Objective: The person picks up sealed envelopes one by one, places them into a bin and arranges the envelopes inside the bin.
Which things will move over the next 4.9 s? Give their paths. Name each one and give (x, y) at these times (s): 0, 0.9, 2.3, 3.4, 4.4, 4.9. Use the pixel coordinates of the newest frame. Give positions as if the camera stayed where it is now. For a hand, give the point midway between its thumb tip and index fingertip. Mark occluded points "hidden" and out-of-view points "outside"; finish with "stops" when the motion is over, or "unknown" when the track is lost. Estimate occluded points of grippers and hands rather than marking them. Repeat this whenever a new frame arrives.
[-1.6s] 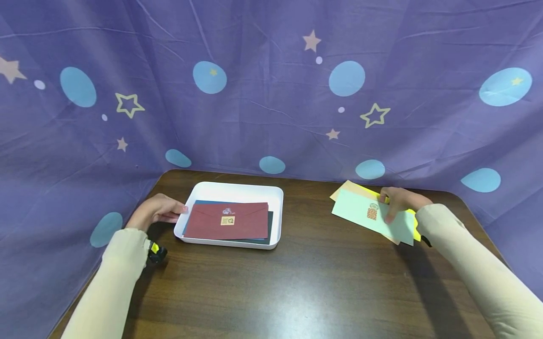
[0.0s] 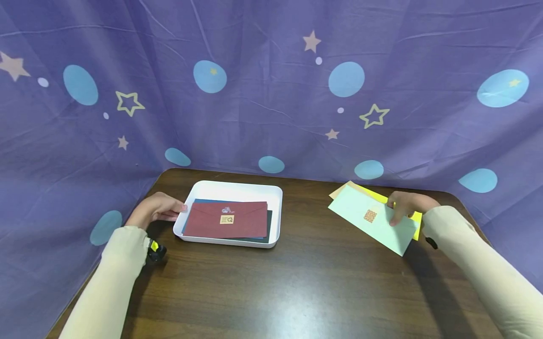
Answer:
mint green envelope: (372, 218) (376, 219) (365, 212) (359, 207) (351, 206) (332, 206)
right hand: (384, 218) (387, 217) (383, 207) (379, 202) (371, 200) (353, 198)

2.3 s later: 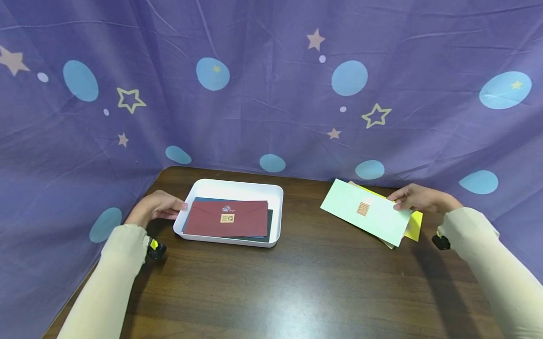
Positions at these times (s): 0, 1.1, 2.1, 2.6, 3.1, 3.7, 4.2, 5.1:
mint green envelope: (366, 212) (360, 207) (352, 206) (333, 205) (316, 205) (297, 212) (287, 217) (274, 217)
right hand: (384, 207) (380, 203) (372, 200) (355, 198) (337, 196) (318, 199) (305, 202) (299, 200)

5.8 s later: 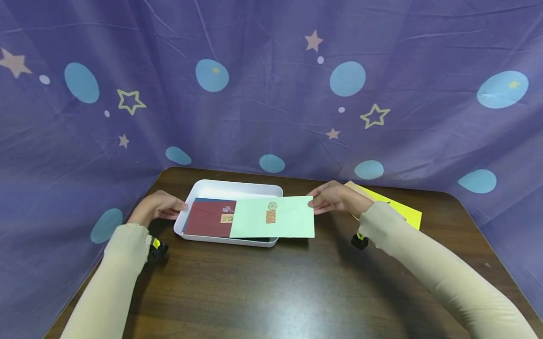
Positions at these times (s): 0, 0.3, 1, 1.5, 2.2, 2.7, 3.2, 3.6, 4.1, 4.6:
mint green envelope: (273, 217) (270, 216) (261, 216) (258, 216) (253, 216) (250, 214) (247, 213) (240, 212) (235, 214) (230, 215)
right hand: (302, 202) (300, 200) (290, 202) (287, 202) (282, 202) (279, 200) (277, 199) (271, 199) (265, 201) (261, 203)

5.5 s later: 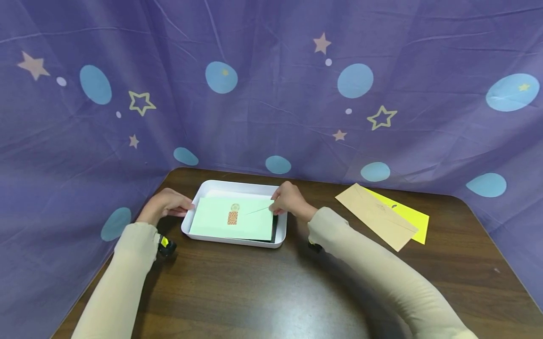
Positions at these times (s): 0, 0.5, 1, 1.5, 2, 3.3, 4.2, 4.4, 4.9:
right hand: (265, 207) (268, 204) (269, 202) (268, 203) (269, 204) (284, 192) (342, 187) (351, 189) (373, 199)

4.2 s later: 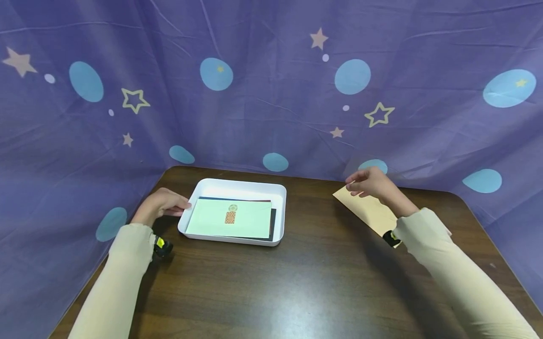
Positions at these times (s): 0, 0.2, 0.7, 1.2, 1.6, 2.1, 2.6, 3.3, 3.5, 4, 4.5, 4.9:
right hand: (340, 185) (348, 187) (370, 196) (378, 204) (388, 215) (391, 222) (392, 223) (394, 223) stops

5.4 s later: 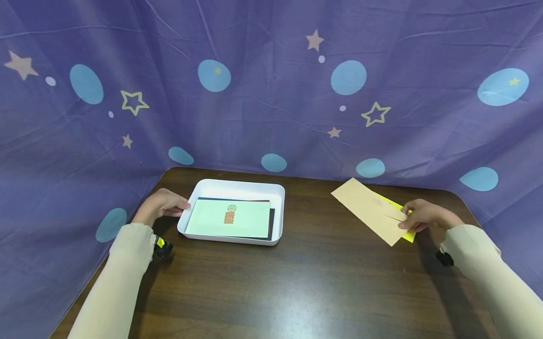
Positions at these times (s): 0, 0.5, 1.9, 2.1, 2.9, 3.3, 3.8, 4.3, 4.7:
tan envelope: (371, 211) (371, 211) (370, 210) (369, 210) (362, 207) (354, 205) (342, 202) (334, 204) (326, 207)
right hand: (394, 223) (396, 223) (396, 219) (395, 218) (395, 212) (388, 208) (377, 204) (364, 203) (355, 204)

